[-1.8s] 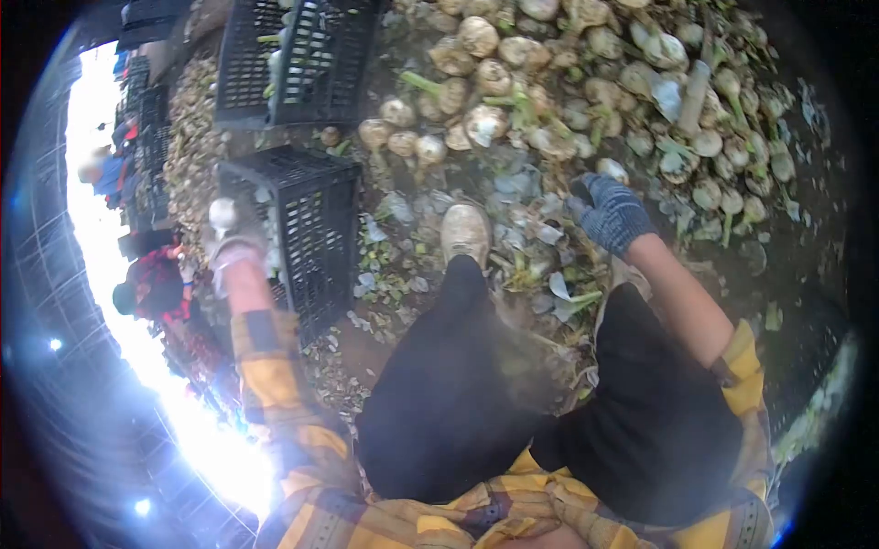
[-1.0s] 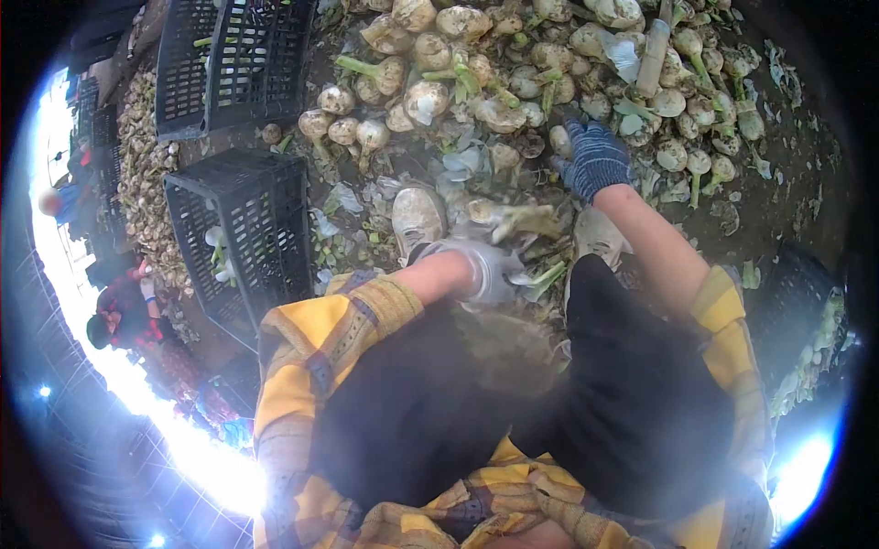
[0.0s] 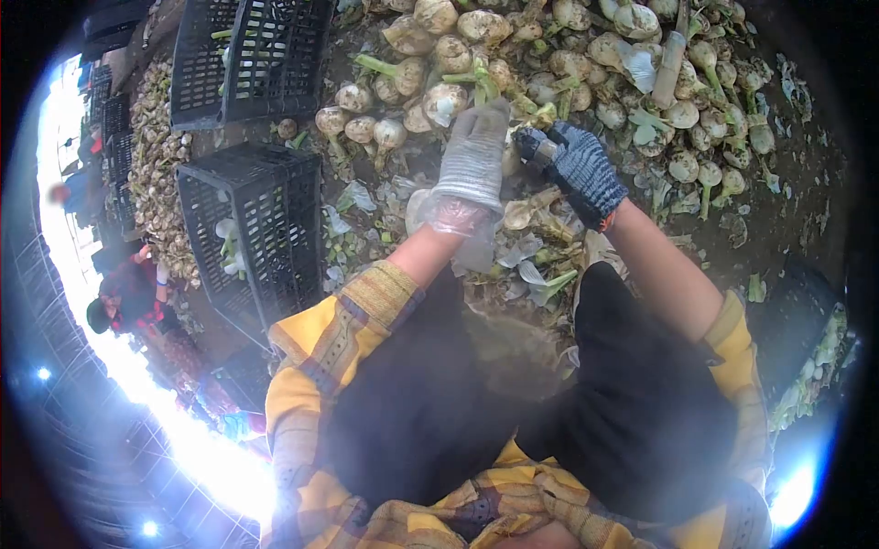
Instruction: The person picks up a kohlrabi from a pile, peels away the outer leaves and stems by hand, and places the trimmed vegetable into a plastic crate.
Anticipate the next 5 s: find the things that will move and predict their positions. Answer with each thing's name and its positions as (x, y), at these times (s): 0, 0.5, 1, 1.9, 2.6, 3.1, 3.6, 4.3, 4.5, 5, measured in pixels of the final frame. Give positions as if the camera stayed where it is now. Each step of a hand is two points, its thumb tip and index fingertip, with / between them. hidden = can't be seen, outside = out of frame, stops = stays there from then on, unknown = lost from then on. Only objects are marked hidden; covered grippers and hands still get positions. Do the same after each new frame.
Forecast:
white bulb with short green stem: (508, 154) (509, 154) (514, 152) (515, 152) (473, 150) (499, 161) (488, 148) (490, 151) (478, 152) (204, 238)
small trimming knife: (536, 144) (537, 155) (546, 145) (546, 152) (532, 148) (528, 158) (550, 154) (539, 139) (561, 131) (550, 158)
left hand: (500, 129)/(507, 109) (510, 128)/(500, 110) (514, 122)/(515, 130) (499, 121)/(504, 117) (454, 98)/(486, 114) (494, 116)/(506, 122) (460, 95)/(488, 111) (470, 115)/(475, 114) (462, 113)/(471, 112) (187, 215)/(191, 211)
right hand: (520, 138)/(532, 147) (527, 150)/(535, 149) (545, 142)/(544, 142) (544, 142)/(547, 132) (515, 149)/(531, 133) (516, 161)/(517, 161) (545, 150)/(550, 141) (536, 139)/(526, 133) (555, 127)/(549, 120) (544, 148)/(558, 122)

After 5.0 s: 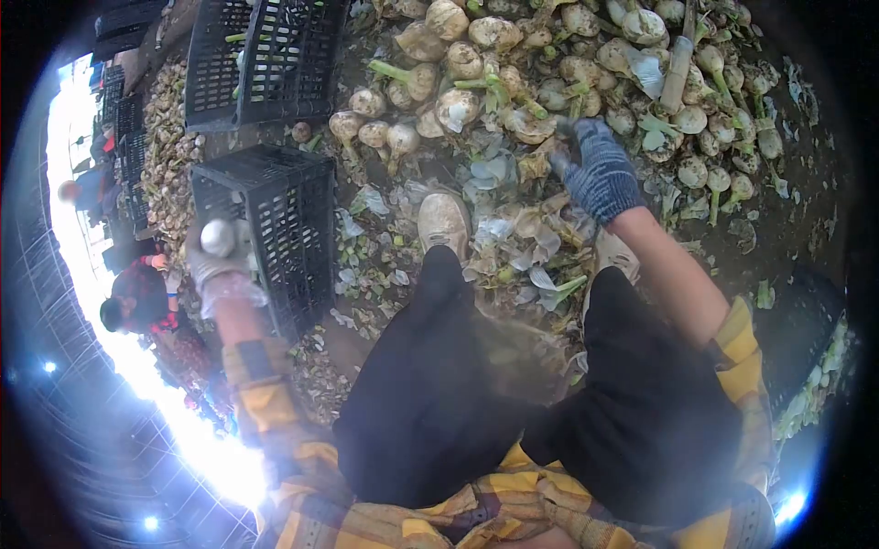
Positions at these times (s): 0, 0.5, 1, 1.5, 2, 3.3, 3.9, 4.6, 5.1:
white bulb with long green stem: (529, 126) (527, 100) (503, 144) (508, 146) (515, 150) (506, 157) (493, 162) (511, 150) (494, 157)
small trimming knife: (560, 163) (555, 155) (547, 144) (537, 156) (551, 151) (544, 165) (534, 155) (539, 161) (549, 154)
left hand: (202, 214)/(206, 210) (379, 129)/(376, 114) (490, 108)/(504, 107) (507, 130)/(505, 119) (517, 133)/(507, 122) (501, 125)/(502, 127) (478, 112)/(498, 128) (509, 125)/(504, 119) (480, 114)/(486, 121)
right hand: (554, 154)/(568, 128) (571, 115)/(565, 94) (529, 137)/(528, 131) (526, 152)/(533, 149) (542, 145)/(547, 141) (543, 153)/(546, 140) (516, 157)/(529, 155) (531, 159)/(546, 146) (535, 160)/(549, 149)

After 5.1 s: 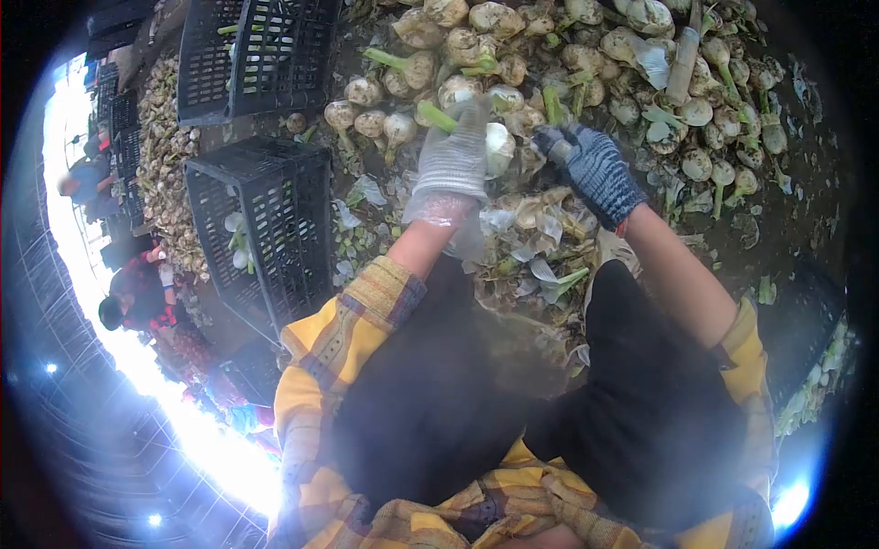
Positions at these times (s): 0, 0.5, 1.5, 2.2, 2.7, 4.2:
small trimming knife: (552, 144) (576, 126) (539, 155) (533, 161) (539, 143) (539, 155)
left hand: (481, 103)/(487, 110) (487, 103)/(499, 124) (486, 103)/(494, 113) (500, 108)/(497, 110) (481, 103)/(490, 99) (489, 110)/(494, 110)
right hand: (537, 150)/(552, 139) (563, 119)/(565, 115) (531, 153)/(531, 156) (526, 155)/(534, 152) (521, 156)/(512, 151) (519, 165)/(511, 157)

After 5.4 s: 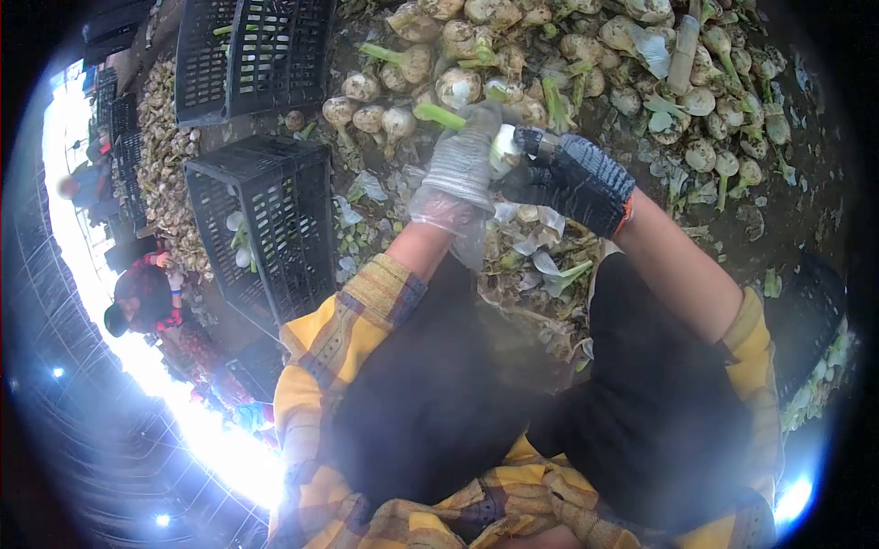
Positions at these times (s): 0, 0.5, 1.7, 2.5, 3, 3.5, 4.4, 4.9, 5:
white bulb with long green stem: (503, 148) (489, 153) (499, 145) (528, 158) (511, 135) (500, 139) (498, 141) stops
small trimming knife: (536, 143) (520, 170) (530, 147) (552, 99) (555, 116) (546, 120) (548, 120) (533, 146) (526, 155)
left hand: (488, 105)/(507, 111) (483, 106)/(504, 122) (482, 102)/(504, 113) (519, 104)/(534, 128) (496, 92)/(513, 114) (477, 91)/(503, 111) (465, 92)/(513, 115) (465, 94)/(510, 116) (461, 93)/(503, 115)
right hand: (527, 144)/(503, 145) (519, 169)/(508, 125) (511, 166)/(509, 152) (540, 102)/(547, 92) (550, 104)/(555, 89) (530, 115)/(531, 108) (539, 117)/(528, 129) (512, 148)/(502, 148) (511, 150)/(500, 146)

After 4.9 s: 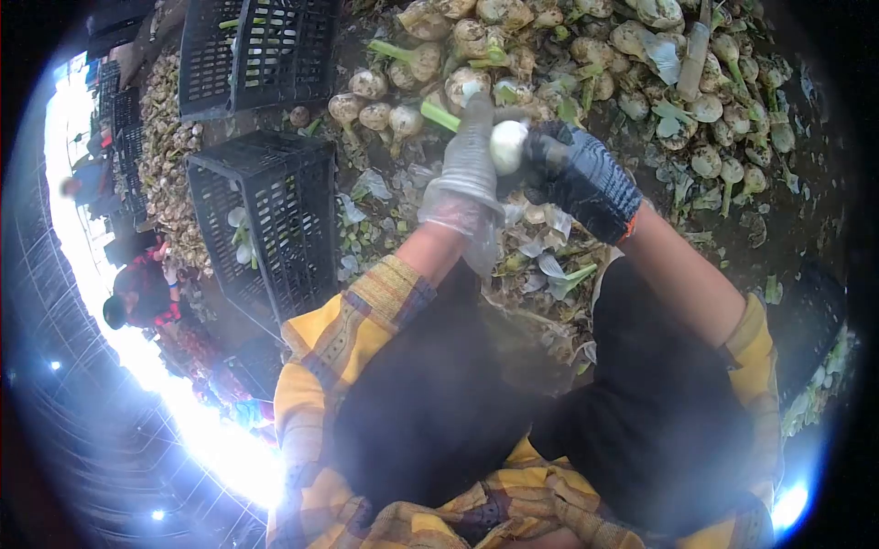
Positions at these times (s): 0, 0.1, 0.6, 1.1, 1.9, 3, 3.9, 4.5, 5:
white bulb with long green stem: (507, 145) (504, 143) (499, 154) (278, 161) hidden hidden hidden hidden hidden
large bulb with thick green stem: (521, 62) (521, 62) (521, 62) (521, 62) (499, 26) (302, 524) (332, 373) (376, 365) (373, 369)
small trimming knife: (545, 148) (539, 157) (532, 154) (562, 145) hidden outside (417, 383) (436, 360) (443, 372)
left hand: (478, 93)/(522, 118) (473, 92)/(514, 116) (486, 108)/(508, 131) (253, 135)/(281, 127) (375, 99)/(374, 88) outside/(212, 517) (315, 487)/(280, 365) (295, 423)/(350, 376) (300, 436)/(363, 377)
right hand: (524, 150)/(513, 150) (524, 151)/(512, 147) (515, 148)/(524, 138) (555, 139)/(557, 131) (512, 39)/(496, 18) outside (385, 395)/(395, 346) (407, 364)/(405, 336) (410, 378)/(406, 350)

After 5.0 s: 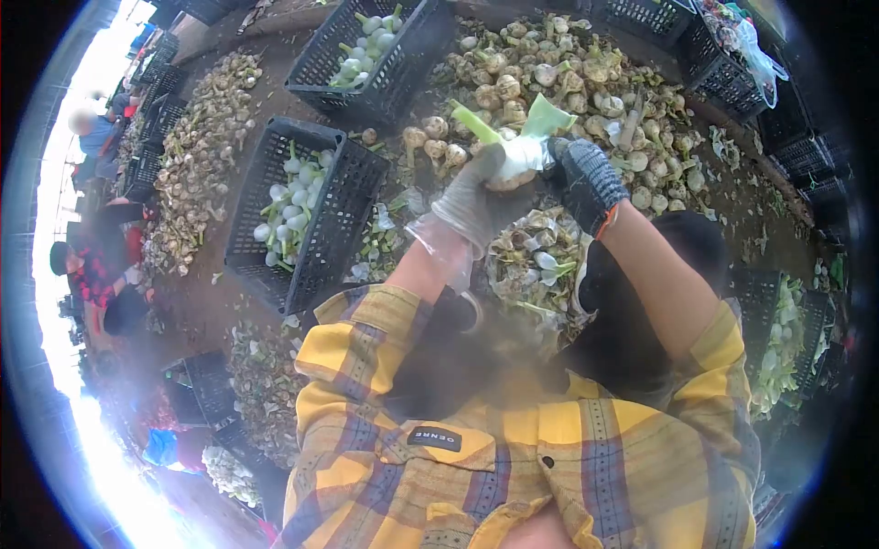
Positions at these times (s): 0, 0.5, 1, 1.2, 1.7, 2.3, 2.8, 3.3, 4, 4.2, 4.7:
large bulb with thick green stem: (511, 165) (462, 155) (445, 167) (482, 180) (482, 182) (483, 177) (479, 177) (478, 172) (472, 178) stops
small trimming knife: (555, 148) (538, 175) (520, 203) (517, 176) (520, 174) (520, 184) (519, 159) (523, 154) (512, 178) (513, 168) (508, 173)
left hand: (499, 143)/(519, 149) (444, 133)/(462, 143) (417, 126)/(439, 132) (476, 147)/(473, 136) (455, 136)/(484, 139) (456, 133)/(478, 136) (462, 145)/(469, 145) (453, 136)/(464, 143) (453, 135)/(461, 136) (458, 136)/(464, 136) (455, 135)/(475, 147)
right hand: (536, 160)/(531, 155) (547, 145)/(546, 135) (511, 193)/(529, 159) (500, 171)/(507, 171) (505, 179)/(507, 185) (509, 173)/(505, 173) (515, 156)/(505, 157) (535, 146)/(535, 140) (494, 168)/(491, 178) (497, 164)/(490, 180) (497, 169)/(481, 177)

